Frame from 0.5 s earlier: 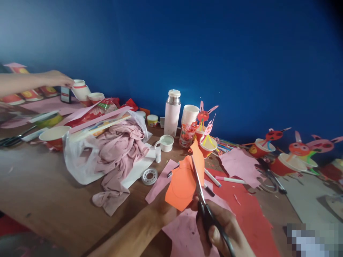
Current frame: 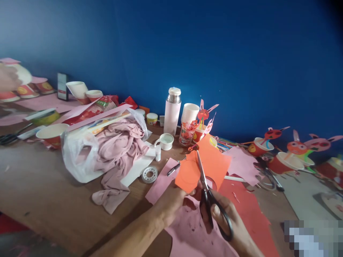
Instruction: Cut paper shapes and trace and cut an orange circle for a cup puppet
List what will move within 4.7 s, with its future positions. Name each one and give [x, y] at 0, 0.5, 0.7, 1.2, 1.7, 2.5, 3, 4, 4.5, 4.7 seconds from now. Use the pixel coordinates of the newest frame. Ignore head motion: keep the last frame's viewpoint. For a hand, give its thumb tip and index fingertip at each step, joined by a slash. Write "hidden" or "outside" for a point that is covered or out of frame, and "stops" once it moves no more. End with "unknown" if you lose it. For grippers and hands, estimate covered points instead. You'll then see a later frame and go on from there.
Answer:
black-handled scissors: [206, 189] [204, 191] [203, 192] [200, 194] [200, 195] [200, 196] [200, 197] [200, 198] [198, 200] [199, 200]
orange paper with traced circle: [189, 175] [187, 176] [184, 176] [182, 179] [180, 180] [178, 180] [177, 180] [176, 180] [175, 177] [175, 176]
larger irregular orange paper sheet: [214, 161] [211, 162] [211, 164] [214, 167] [215, 170] [216, 172] [216, 174] [215, 177] [210, 167] [203, 164]
left hand: [200, 179]/[202, 179] [186, 166]/[188, 169] [191, 172]/[190, 176] [186, 174]/[183, 181] [186, 176]/[181, 182] [185, 176]/[181, 181] [185, 176]/[180, 182] [184, 177]/[180, 180] [179, 173]/[177, 177] [178, 173]/[176, 178]
right hand: [209, 205]/[202, 213] [206, 205]/[196, 202] [205, 208]/[195, 205] [206, 215]/[193, 207] [206, 217]/[194, 209] [206, 216]/[193, 210] [205, 216]/[192, 210] [207, 219]/[191, 209] [207, 222]/[191, 208] [208, 224]/[192, 209]

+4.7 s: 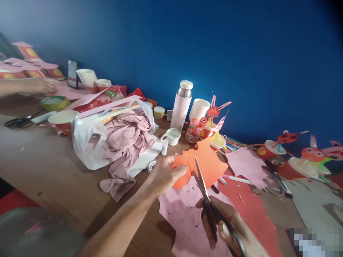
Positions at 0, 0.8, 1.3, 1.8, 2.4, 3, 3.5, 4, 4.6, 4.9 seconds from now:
black-handled scissors: [206, 198] [208, 193] [211, 191] [234, 183] [249, 185] [226, 191] [210, 198] stops
orange paper with traced circle: [183, 171] [190, 180] [193, 181] [206, 216] [212, 193] [201, 177] [193, 175] [196, 176] stops
larger irregular orange paper sheet: [210, 162] [217, 171] [203, 169] [190, 167] stops
left hand: [186, 169]/[184, 174] [198, 175]/[197, 179] [197, 175]/[193, 181] [211, 218]/[207, 223] [223, 203]/[214, 197] [206, 177]/[197, 180] [201, 178]/[198, 189] [206, 179]/[203, 191] stops
right hand: [216, 223]/[198, 206] [212, 211]/[197, 204] [212, 207]/[201, 200] [221, 207]/[218, 190] [231, 195]/[232, 187] [224, 216]/[213, 198] [214, 221]/[202, 204] [218, 227]/[202, 195] [219, 229]/[205, 195] [219, 229]/[205, 195]

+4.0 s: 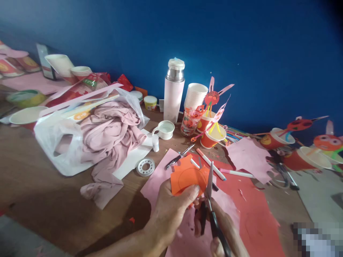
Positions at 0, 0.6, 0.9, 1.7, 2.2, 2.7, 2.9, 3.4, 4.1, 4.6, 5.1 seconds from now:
left hand: [200, 184]/[197, 198] [200, 185]/[197, 199] [200, 185]/[198, 198] [197, 186]/[196, 199] [197, 185]/[196, 195] [197, 185]/[197, 194] [196, 185]/[197, 193] [196, 185]/[195, 193] [195, 185]/[194, 193] [194, 185]/[194, 193] [192, 185]/[192, 189]
right hand: [215, 243]/[198, 198] [216, 246]/[201, 197] [216, 244]/[202, 198] [215, 241]/[195, 209] [215, 242]/[197, 211] [215, 242]/[196, 212] [214, 241]/[195, 212] [214, 240]/[199, 215] [213, 239]/[198, 215] [211, 238]/[197, 215] [211, 238]/[198, 217]

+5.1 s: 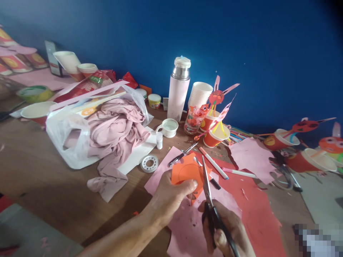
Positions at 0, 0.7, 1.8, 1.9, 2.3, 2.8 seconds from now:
left hand: [196, 182]/[196, 186] [197, 185]/[197, 195] [198, 183]/[197, 188] [198, 184]/[196, 189] stops
right hand: [214, 232]/[201, 213] [221, 233]/[200, 216] [219, 233]/[200, 217] [218, 233]/[201, 217] [219, 233]/[197, 214] [219, 238]/[201, 217]

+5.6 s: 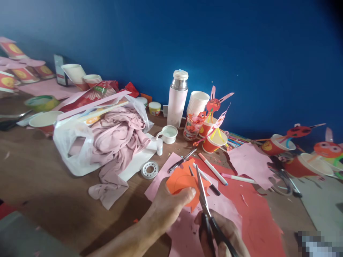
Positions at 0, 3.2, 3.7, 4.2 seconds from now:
black-handled scissors: [206, 211] [209, 216] stops
right hand: [220, 245]/[197, 230] [223, 252]/[201, 232] [227, 253]/[202, 233] [228, 256]/[202, 235]

